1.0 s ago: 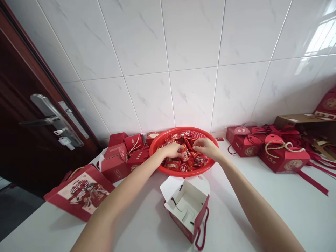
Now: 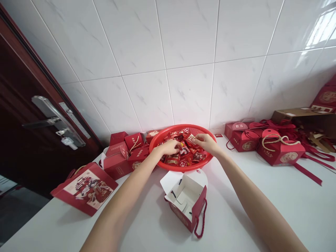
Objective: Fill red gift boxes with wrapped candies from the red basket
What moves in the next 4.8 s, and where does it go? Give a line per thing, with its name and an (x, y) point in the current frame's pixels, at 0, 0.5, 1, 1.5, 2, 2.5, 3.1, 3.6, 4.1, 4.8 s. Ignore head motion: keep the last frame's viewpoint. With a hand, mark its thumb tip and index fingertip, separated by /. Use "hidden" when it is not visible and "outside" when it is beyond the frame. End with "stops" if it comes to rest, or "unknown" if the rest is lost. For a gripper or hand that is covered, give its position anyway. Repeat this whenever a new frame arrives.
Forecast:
red and cream patterned candy packets: (192, 140) (192, 138) (194, 137) (196, 133) (197, 134) stops
left hand: (177, 151)/(182, 151) (178, 145)/(185, 147) (189, 166)/(193, 163) (187, 145)/(188, 143) (188, 144)/(187, 144) (187, 144)/(187, 143) (186, 142)/(188, 140) (189, 142)/(187, 142) (187, 140)/(189, 135) (187, 142)/(189, 132)
right hand: (190, 139)/(196, 144) (191, 138)/(195, 142) (193, 137)/(195, 140) (194, 135)/(195, 137) (193, 136)/(195, 138) (192, 137)/(197, 139) (192, 137)/(198, 140) (192, 137)/(199, 140) (191, 136)/(200, 140) (191, 140)/(191, 138)

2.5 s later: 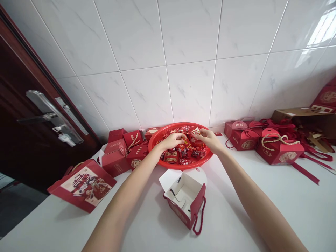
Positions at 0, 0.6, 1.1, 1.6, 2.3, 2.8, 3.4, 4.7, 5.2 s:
red and cream patterned candy packets: (196, 133) (196, 133) (196, 133) (196, 134) (195, 134) (201, 128) stops
left hand: (186, 142)/(187, 141) (186, 140)/(188, 138) (189, 140)/(187, 140) (186, 138)/(189, 133) (187, 140)/(189, 130) (179, 140)/(185, 138) (195, 159)/(198, 156) (188, 127)/(192, 130) (190, 154)/(191, 154)
right hand: (192, 135)/(197, 137) (192, 135)/(198, 138) (192, 135)/(199, 138) (191, 134)/(200, 138) (191, 138)/(190, 136) (197, 130)/(197, 129) stops

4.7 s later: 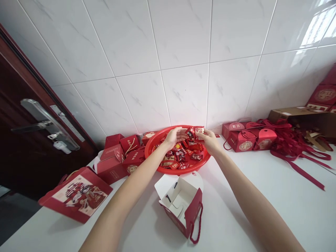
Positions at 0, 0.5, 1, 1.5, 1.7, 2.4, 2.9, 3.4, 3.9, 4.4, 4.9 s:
red gift box with gold emblem and red cord handles: (181, 205) (181, 205) (181, 205) (181, 205) (181, 205) (182, 209) (183, 207) (182, 209) (185, 212) (198, 226) (200, 220)
red and cream patterned candy packets: (198, 132) (199, 131) (199, 132) (189, 139) (187, 143) (181, 175) (183, 171) (179, 189) (182, 207) hidden hidden
orange-red wrapped candy: hidden hidden (179, 147) (173, 164) (174, 184) (181, 195) hidden hidden hidden hidden hidden
left hand: (185, 130)/(189, 133) (188, 157)/(189, 157) (184, 139)/(180, 143) (175, 159)/(175, 154) (174, 173)/(175, 170) (178, 192)/(175, 196) (173, 213)/(175, 203) (167, 225)/(169, 197) (169, 232)/(172, 206) (184, 243)/(188, 214) (199, 229)/(191, 221)
right hand: (193, 132)/(195, 132) (194, 132)/(196, 132) (195, 132)/(195, 132) (184, 142)/(185, 141) (182, 150)/(182, 149) (184, 183)/(191, 180) (182, 181)/(190, 179) (179, 190)/(179, 191) (201, 203)/(204, 184) (204, 208)/(202, 189) (204, 193)/(194, 186)

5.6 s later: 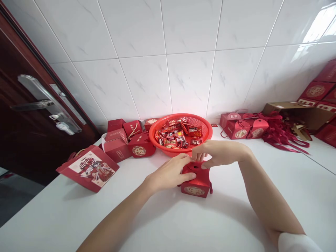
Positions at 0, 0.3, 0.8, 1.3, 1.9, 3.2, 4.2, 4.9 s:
red gift box with gold emblem and red cord handles: (196, 180) (195, 178) (195, 178) (195, 179) (194, 181) (242, 146) (265, 138) (262, 136)
left hand: (197, 176)/(196, 167) (196, 175)/(191, 167) (197, 175)/(189, 168) (197, 175)/(189, 168) (195, 162)/(194, 153) (207, 176)/(210, 166) (209, 187)/(211, 185) (210, 192)/(211, 190)
right hand: (204, 166)/(198, 165) (212, 161)/(211, 162) (212, 177)/(209, 174) (211, 164)/(211, 157) (213, 151)/(210, 148) (258, 120)/(259, 112) (265, 136)/(262, 130) (257, 136)/(264, 126)

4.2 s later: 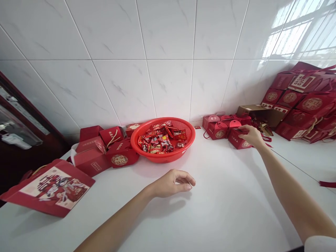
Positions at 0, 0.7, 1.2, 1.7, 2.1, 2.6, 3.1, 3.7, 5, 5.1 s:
red gift box with wedding couple illustration: (50, 188) (50, 188) (50, 188) (50, 188) (50, 188) (51, 196) (112, 180) (169, 186) (170, 177) (171, 174)
left hand: (194, 189)/(195, 187) (194, 194)/(196, 192) (195, 196)/(198, 193) (145, 135)/(152, 132) (36, 175)/(28, 176) (41, 194)/(47, 178) (118, 175)/(130, 158) (171, 157)/(178, 152) (163, 151)/(150, 162) (163, 151)/(151, 162)
right hand: (239, 135)/(237, 130) (234, 135)/(238, 126) (234, 138)/(243, 127) (222, 150)/(225, 150) (204, 183)/(210, 190) (200, 188)/(206, 196) (163, 184)/(168, 188) (170, 176)/(174, 167) (174, 152)/(184, 156) (174, 151)/(184, 155)

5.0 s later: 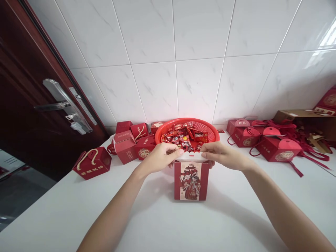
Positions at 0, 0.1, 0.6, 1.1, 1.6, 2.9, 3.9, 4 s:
red and gold candy packet: hidden hidden hidden hidden (192, 134) (199, 124) stops
left hand: (186, 152)/(173, 160) (186, 151)/(173, 161) (184, 141)/(179, 151) (186, 159)/(189, 145) (192, 141)/(188, 137) (188, 155)/(197, 158) (184, 131)/(185, 132) (185, 131)/(185, 132)
right hand: (199, 154)/(208, 160) (198, 153)/(207, 159) (200, 130)/(202, 135) (194, 136)/(195, 137) (194, 132)/(195, 134) (199, 126)/(201, 124) (198, 130)/(200, 126) (197, 131)/(199, 127)

